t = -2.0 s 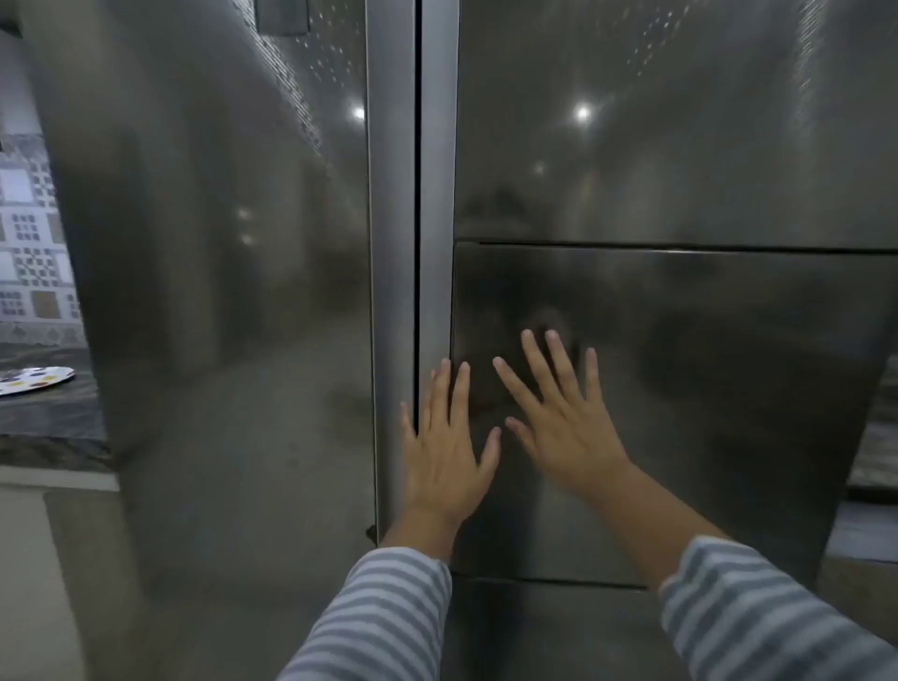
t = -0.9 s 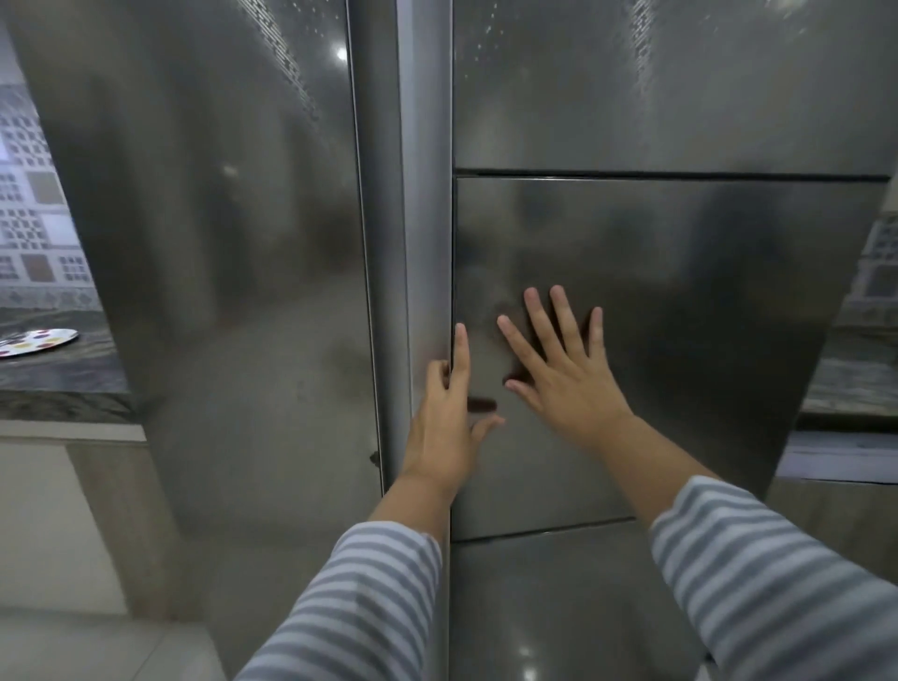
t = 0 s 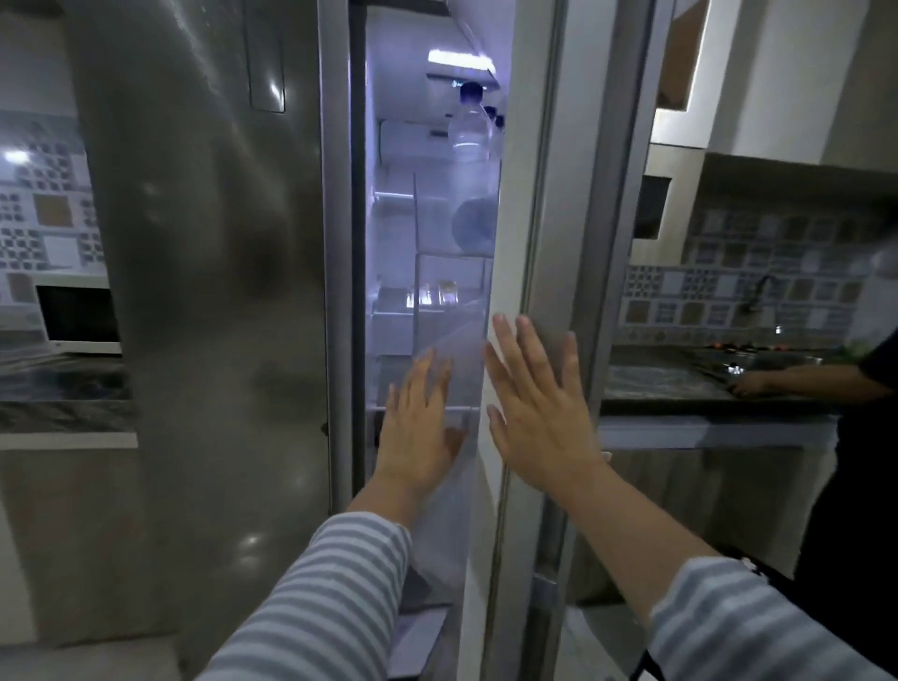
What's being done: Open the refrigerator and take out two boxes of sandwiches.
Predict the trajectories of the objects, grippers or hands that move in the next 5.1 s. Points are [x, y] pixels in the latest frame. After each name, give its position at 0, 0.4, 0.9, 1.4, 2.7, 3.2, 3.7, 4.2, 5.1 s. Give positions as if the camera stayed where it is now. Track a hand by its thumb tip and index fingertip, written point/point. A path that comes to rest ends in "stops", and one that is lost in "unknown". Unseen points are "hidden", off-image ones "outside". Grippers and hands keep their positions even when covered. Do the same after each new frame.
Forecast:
steel refrigerator door with bottle racks: [540, 337] [637, 341] [708, 361] [720, 366] [655, 349] stops
clear plastic sandwich box: [420, 298] [420, 298] [420, 298] [420, 298] [420, 298] [420, 298] [417, 291] [415, 292] [396, 430]
clear plastic sandwich box: [448, 295] [448, 295] [448, 295] [448, 295] [448, 295] [448, 295] [444, 294] [444, 294] [439, 422]
left hand: [468, 421]/[445, 352] [587, 458]/[557, 364] [709, 486]/[688, 386] [646, 452]/[657, 394] [421, 378]/[422, 376] [424, 302]/[425, 294] [426, 298]/[417, 280] [424, 298]/[413, 277] [417, 438]/[392, 406]
right hand: [496, 406]/[492, 337] [590, 448]/[601, 365] [723, 466]/[734, 381] [734, 463]/[717, 396] [453, 387]/[456, 387] [452, 308]/[451, 305] [437, 294]/[448, 282] [439, 299]/[451, 279] [431, 429]/[442, 397]

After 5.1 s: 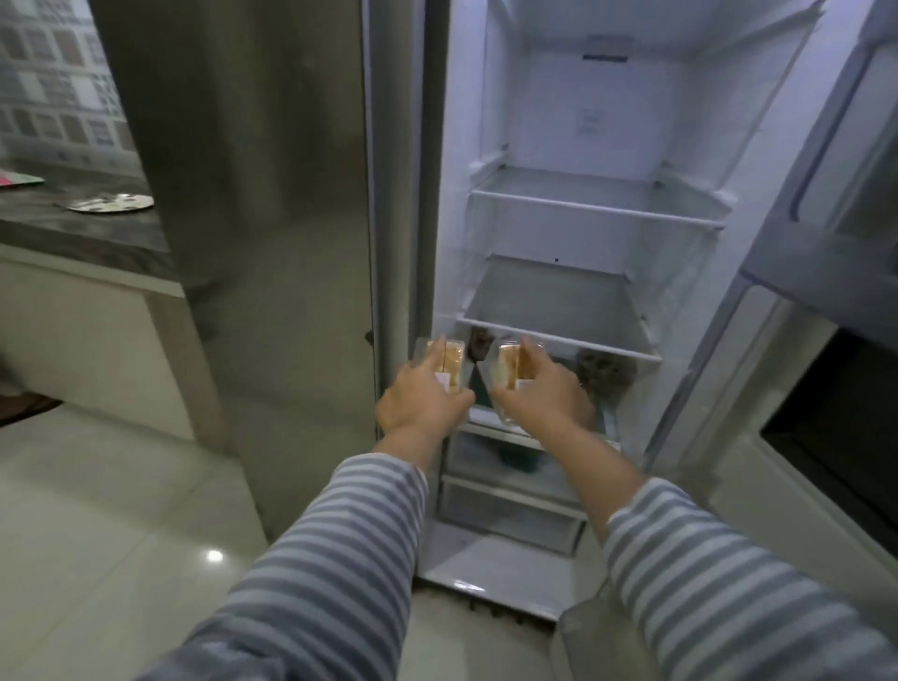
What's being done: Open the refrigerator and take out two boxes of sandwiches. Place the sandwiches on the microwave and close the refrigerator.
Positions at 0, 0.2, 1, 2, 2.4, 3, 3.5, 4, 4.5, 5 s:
clear plastic sandwich box: [443, 365] [361, 417] outside outside [37, 185] [136, 102] [212, 98] [230, 110] [212, 110] [212, 110]
clear plastic sandwich box: [511, 368] [437, 408] [65, 377] [53, 228] [112, 197] [177, 110] [238, 102] [253, 113] [242, 113] [242, 113]
left hand: [468, 385]/[443, 329] [385, 433]/[355, 375] outside outside [58, 195]/[37, 166] [148, 112]/[136, 86] [217, 104]/[211, 84] [236, 114]/[230, 96] [198, 115]/[198, 105] [153, 195]/[161, 202]
right hand: [493, 377]/[525, 330] [415, 419]/[445, 366] [39, 396]/[67, 334] [31, 236]/[57, 204] [93, 197]/[119, 176] [165, 113]/[183, 89] [227, 105]/[243, 84] [241, 114]/[258, 98] [214, 120]/[228, 107] [159, 200]/[175, 203]

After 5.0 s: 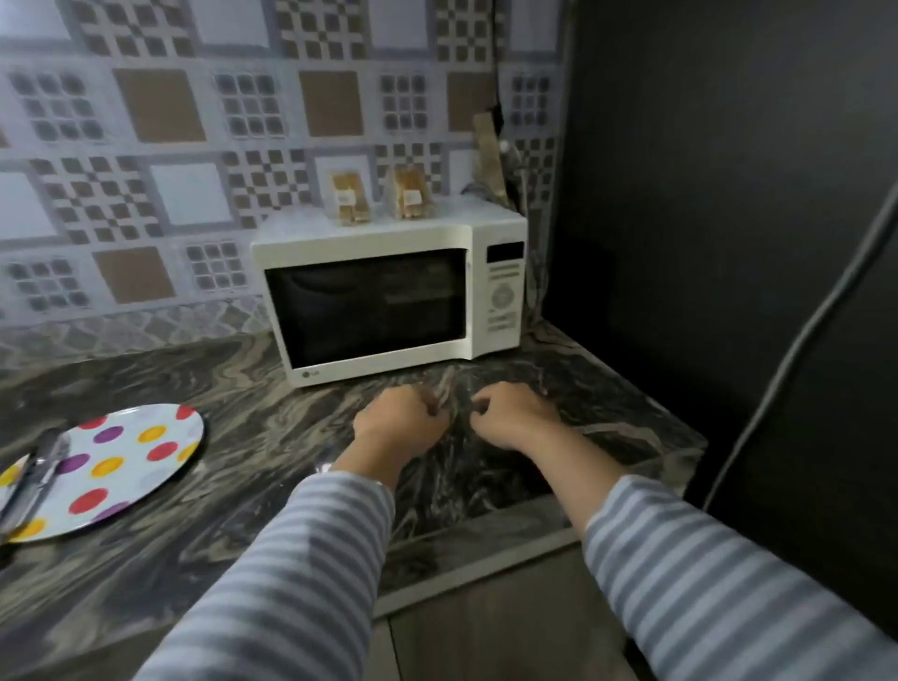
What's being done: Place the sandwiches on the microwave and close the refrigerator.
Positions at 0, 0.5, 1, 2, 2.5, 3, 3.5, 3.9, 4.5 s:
left hand: [450, 408]/[440, 412] [763, 675]/[728, 636] outside outside unknown
right hand: [468, 411]/[468, 401] outside/[806, 679] outside unknown

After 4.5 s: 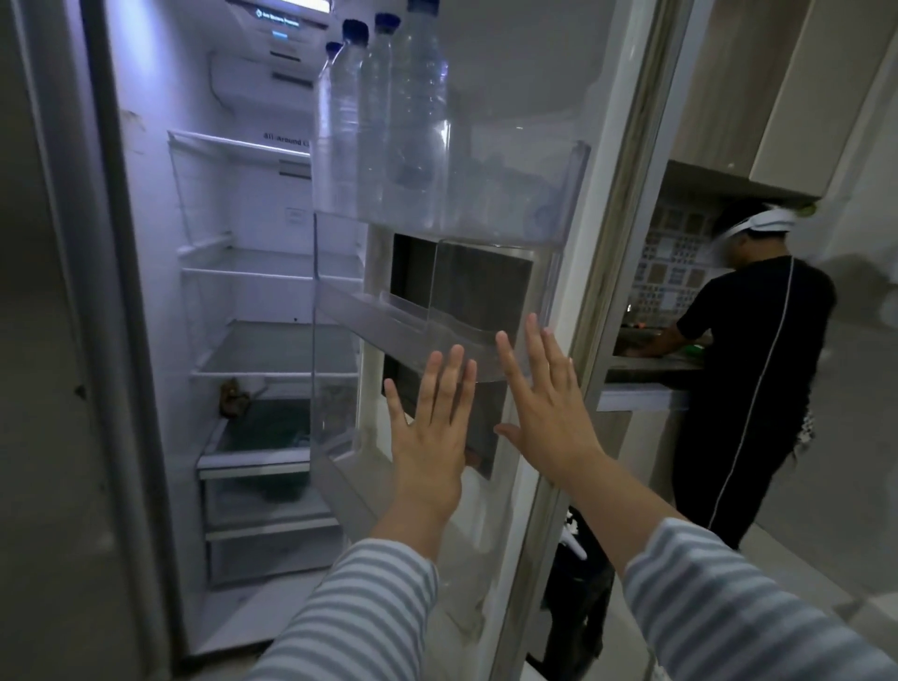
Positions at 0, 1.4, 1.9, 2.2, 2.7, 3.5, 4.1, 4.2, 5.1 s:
steel refrigerator door with bottle racks: [477, 316] [252, 276] [251, 296] [288, 277] [269, 261] [175, 413] [175, 413] [175, 413] hidden
left hand: [469, 468]/[452, 358] [247, 434]/[198, 329] [131, 388]/[110, 307] [196, 380]/[185, 308] [203, 349]/[164, 284] [189, 364]/[181, 316] outside/[5, 679] outside outside
right hand: [494, 431]/[507, 331] [266, 374]/[267, 280] [196, 345]/[184, 279] [236, 355]/[218, 288] [219, 337]/[207, 280] [228, 357]/[215, 318] [93, 613]/[87, 610] [48, 638]/[43, 636] outside

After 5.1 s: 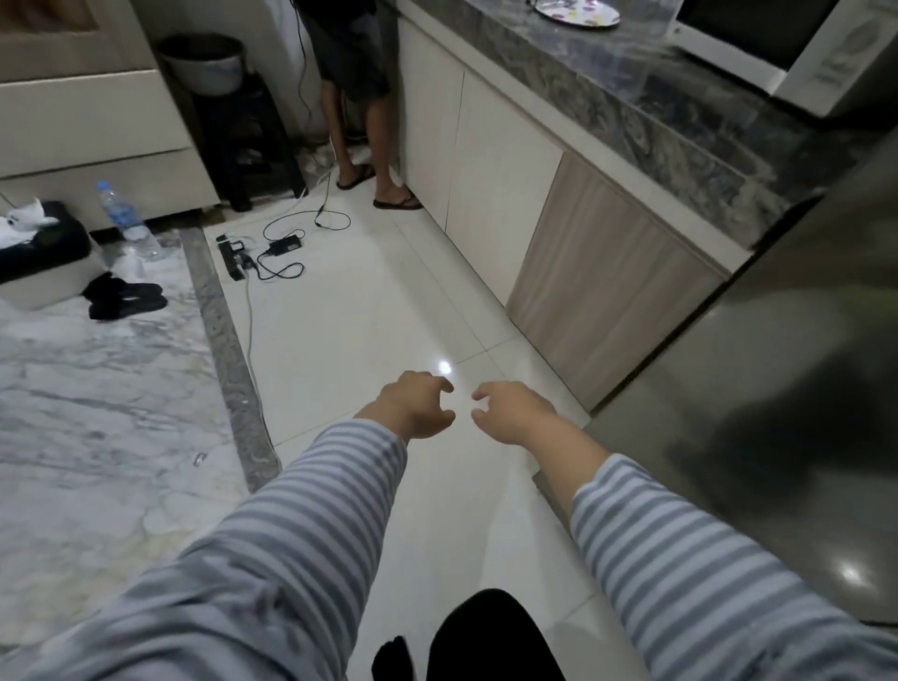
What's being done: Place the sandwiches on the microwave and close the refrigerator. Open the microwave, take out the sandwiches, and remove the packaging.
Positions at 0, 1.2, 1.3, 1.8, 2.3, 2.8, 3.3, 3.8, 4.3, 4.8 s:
white microwave door with dark window: [751, 35] [751, 35] [751, 35] [751, 35] [751, 35] outside outside outside [752, 2] [715, 1]
left hand: [451, 408]/[450, 382] [588, 70]/[594, 63] [616, 55]/[623, 48] [780, 0]/outside [841, 5]/outside [832, 22]/outside [822, 19]/outside outside outside outside
right hand: [476, 406]/[474, 390] [606, 70]/[611, 71] [636, 55]/[641, 57] outside outside [845, 25]/outside [853, 19]/outside outside outside outside

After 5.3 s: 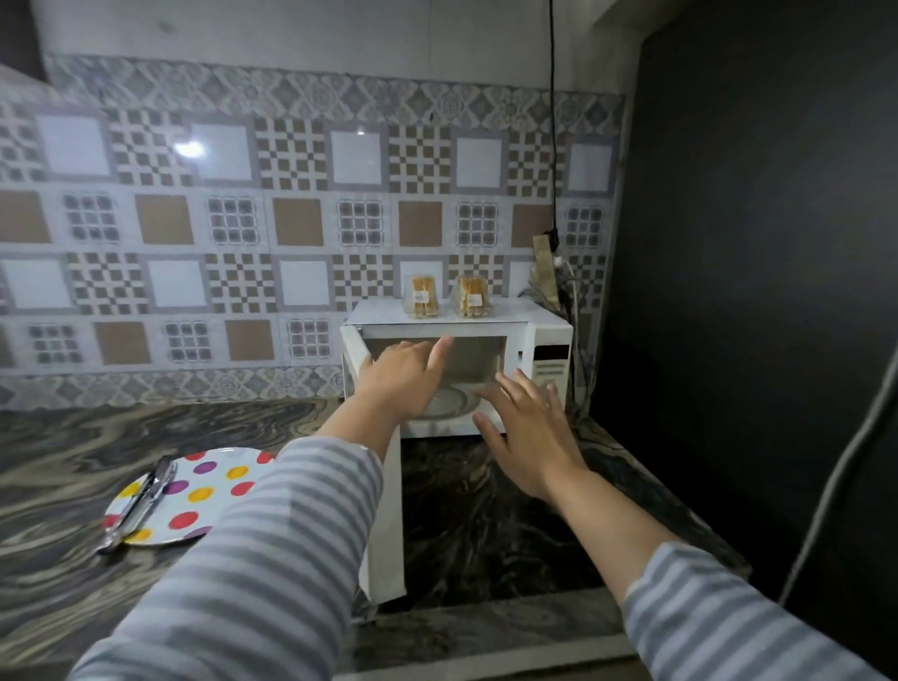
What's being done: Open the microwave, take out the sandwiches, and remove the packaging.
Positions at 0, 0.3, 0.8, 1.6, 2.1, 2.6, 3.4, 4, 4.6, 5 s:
clear plastic sandwich box: [422, 296] [422, 296] [422, 296] [426, 289] [427, 296] [439, 396] [457, 501] [459, 506] stops
clear plastic sandwich box: [471, 296] [471, 296] [471, 296] [465, 290] [472, 302] [501, 395] [526, 494] [534, 504] stops
white microwave door with dark window: [376, 470] [329, 411] [262, 445] stops
left hand: [446, 336]/[439, 351] [435, 363]/[416, 367] [440, 321]/[430, 305] [438, 298]/[420, 271] [441, 303]/[422, 277] [460, 403]/[433, 371] [481, 522]/[449, 479] [447, 535]/[427, 497] [453, 556]/[429, 504] [452, 557]/[431, 506]
right hand: [477, 408]/[476, 386] [474, 393]/[472, 375] [466, 325]/[468, 315] [454, 298]/[471, 270] [459, 309]/[479, 276] [487, 406]/[506, 362] [512, 511]/[534, 461] [462, 552]/[452, 538] [468, 559]/[455, 540] [471, 551]/[454, 524]

